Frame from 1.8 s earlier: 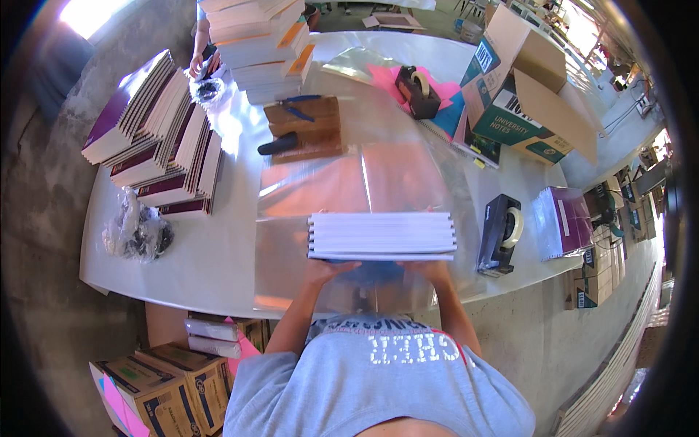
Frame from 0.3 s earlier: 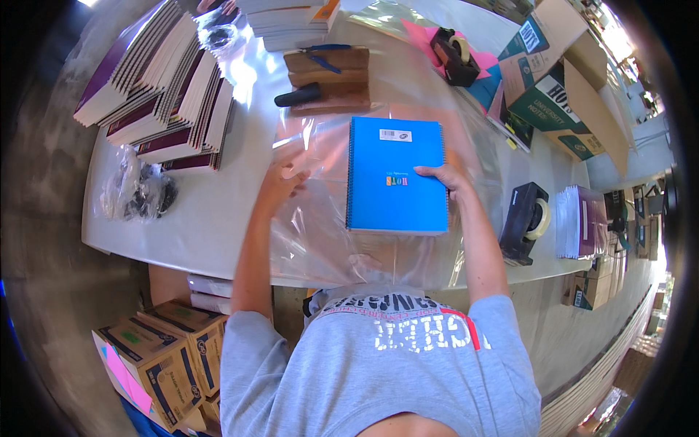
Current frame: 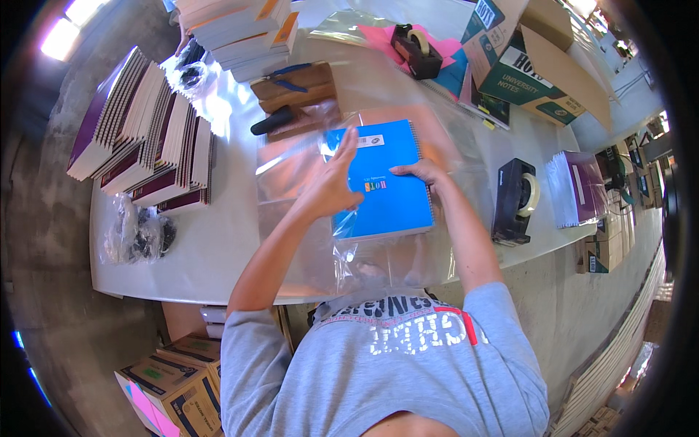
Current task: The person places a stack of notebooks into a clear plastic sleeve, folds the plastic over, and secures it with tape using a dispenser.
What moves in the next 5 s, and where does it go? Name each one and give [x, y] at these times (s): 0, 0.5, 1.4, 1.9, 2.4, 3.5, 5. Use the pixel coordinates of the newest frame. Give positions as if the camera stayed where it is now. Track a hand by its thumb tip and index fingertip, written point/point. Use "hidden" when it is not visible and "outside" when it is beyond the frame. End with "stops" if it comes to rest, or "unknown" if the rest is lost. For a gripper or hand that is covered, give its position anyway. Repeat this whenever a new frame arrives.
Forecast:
clear plastic wrapping sheet: [355, 197] [369, 196] [356, 185] [368, 190] [384, 200] [377, 193] [370, 192]
left hand: [351, 195]/[349, 132] [384, 187]/[360, 141] [325, 109]/[319, 91] [360, 219]/[360, 177] [365, 220]/[374, 184] [375, 225]/[403, 175] [384, 222]/[366, 158]
right hand: [390, 171]/[392, 161] [383, 169]/[417, 150] [385, 197]/[424, 155] [414, 195]/[444, 178] [468, 199]/[480, 196] [388, 198]/[389, 194] [394, 180]/[388, 170]

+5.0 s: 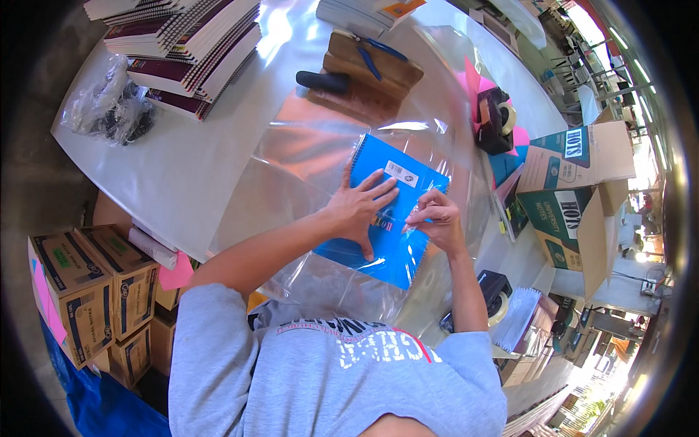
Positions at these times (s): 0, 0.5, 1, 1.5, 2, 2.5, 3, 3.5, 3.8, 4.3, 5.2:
stack of spiral notebooks with blue and purple covers: [382, 212] [383, 212] [380, 213] [379, 210] [385, 212] [384, 211] [386, 253] [394, 258] [395, 257] [399, 264] [404, 266]
clear plastic wrapping sheet: [374, 221] [376, 223] [373, 229] [371, 225] [378, 227] [381, 223] [389, 252] [403, 273] [395, 253] [399, 264] [405, 268]
left hand: [367, 255]/[391, 186] [378, 235]/[388, 177] [358, 223]/[376, 186] [357, 217]/[375, 181] [363, 222]/[383, 176] [371, 204]/[358, 159] [343, 261]/[339, 197] [407, 203]/[424, 141] [300, 257]/[303, 213] [337, 260]/[355, 243] [367, 273]/[371, 259]
right hand: [404, 228]/[407, 219] [373, 227]/[379, 178] [364, 342]/[367, 324] [467, 337]/[461, 334] [384, 229]/[417, 182] [411, 229]/[431, 211] [401, 287]/[437, 258] [407, 288]/[473, 275] [414, 298]/[466, 287] [414, 302]/[451, 292] [423, 312]/[437, 296]

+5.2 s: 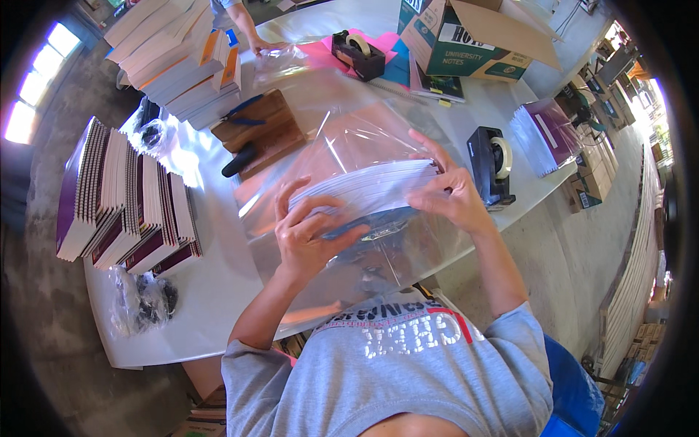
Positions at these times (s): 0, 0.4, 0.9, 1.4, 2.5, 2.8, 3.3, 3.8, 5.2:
stack of spiral notebooks with blue and purple covers: [366, 200] [368, 201] [367, 204] [364, 201] [366, 197] [373, 198] [373, 197] [368, 200] [352, 216]
clear plastic wrapping sheet: [368, 200] [369, 196] [363, 190] [363, 190] [366, 202] [374, 202] [373, 197] [368, 200] [358, 214]
left hand: [356, 229]/[344, 219] [356, 217]/[342, 203] [336, 185]/[321, 168] [344, 210]/[338, 142] [350, 225]/[356, 216] [351, 231]/[344, 197] [348, 217]/[344, 199] [343, 217]/[341, 198] [401, 197]/[399, 97]
right hand: [413, 211]/[409, 192] [407, 199]/[397, 186] [393, 175]/[387, 161] [395, 168]/[392, 166] [378, 217]/[372, 235] [368, 216]/[368, 225] [513, 184]/[516, 186] [506, 218]/[503, 215] [322, 300]/[305, 286]

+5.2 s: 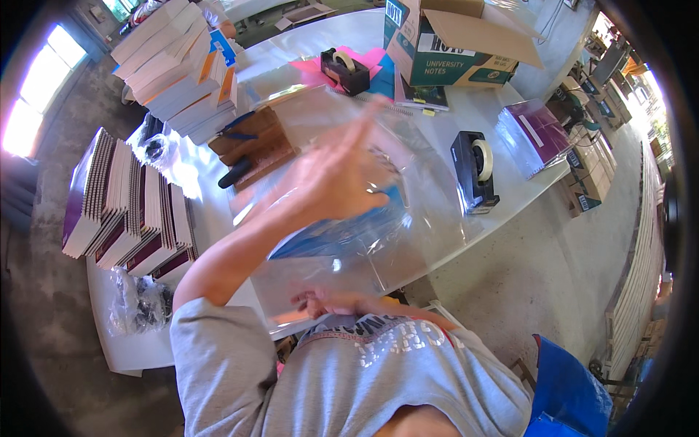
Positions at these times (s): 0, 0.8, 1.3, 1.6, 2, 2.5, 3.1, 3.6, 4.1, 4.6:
clear plastic wrapping sheet: [339, 216] [324, 216] [335, 225] [338, 227] [338, 224] [334, 212] [335, 212] [334, 214] [334, 217] [337, 212]
left hand: [374, 197]/[367, 104] [306, 237]/[251, 209] [308, 287]/[243, 272] [305, 268]/[267, 251] [316, 279]/[319, 230] [311, 290]/[336, 212] [295, 287]/[335, 222] [290, 285]/[333, 221] [290, 281]/[341, 218] [300, 270]/[337, 215]
right hand: [309, 302]/[294, 290] [402, 209]/[398, 161] [424, 237]/[423, 181] [395, 239]/[386, 205] [403, 247]/[350, 221] [341, 170]/[324, 161] [495, 196]/[498, 198] [499, 207]/[495, 208] [341, 188]/[312, 124] [367, 213]/[356, 202]

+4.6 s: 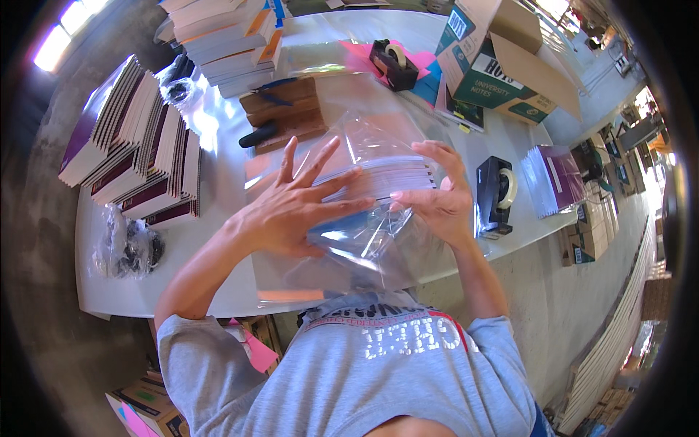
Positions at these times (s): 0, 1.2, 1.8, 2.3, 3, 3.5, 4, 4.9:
stack of spiral notebooks with blue and purple covers: [369, 197] [366, 197] [369, 201] [372, 199] [370, 193] [363, 198] [348, 198] [358, 196]
clear plastic wrapping sheet: [369, 200] [365, 194] [367, 190] [371, 186] [371, 195] [363, 198] [348, 198] [358, 196]
left hand: [314, 250]/[368, 204] [346, 192]/[335, 180] [344, 180]/[307, 102] [335, 189]/[326, 168] [347, 213]/[362, 193] [359, 225]/[352, 199] [353, 213]/[339, 192] [355, 214]/[335, 201]
right hand: [398, 209]/[394, 195] [387, 200]/[399, 130] [382, 174]/[393, 100] [389, 169]/[393, 163] [404, 213]/[387, 193] [379, 212]/[386, 194] [506, 214]/[504, 220] [378, 239]/[371, 248]

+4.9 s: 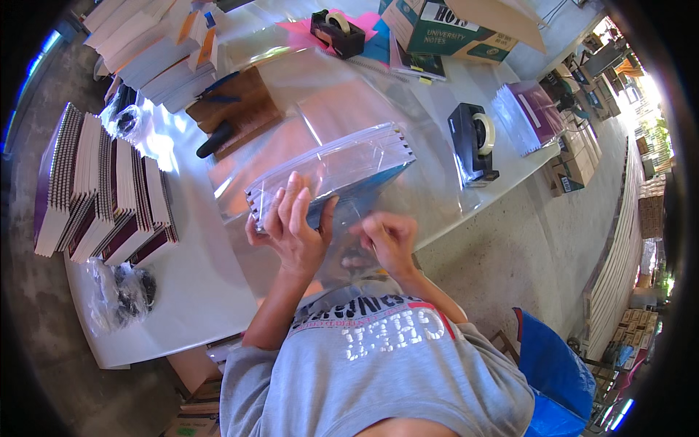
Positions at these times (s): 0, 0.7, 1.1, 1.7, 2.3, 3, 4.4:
stack of spiral notebooks with blue and purple covers: [330, 177] [336, 179] [352, 208] [542, 111] [531, 107] stops
clear plastic wrapping sheet: [330, 177] [336, 179] [352, 208] [542, 111] [531, 107] stops
stack of spiral notebooks with blue and purple covers: [56, 179] [56, 179] [56, 179] [56, 179] [56, 179] [50, 188] [339, 187]
left hand: [330, 199]/[303, 193] [219, 219]/[195, 205] [275, 197]/[287, 166] [395, 111]/[378, 83] [253, 265]/[219, 261] [68, 232]/[41, 208] [325, 222]/[286, 195]
right hand: [361, 220]/[355, 230] [423, 185]/[412, 186] [442, 150]/[408, 132] [569, 138]/[558, 125] [571, 109]/[585, 109] [128, 183]/[78, 176] [377, 205]/[390, 125]

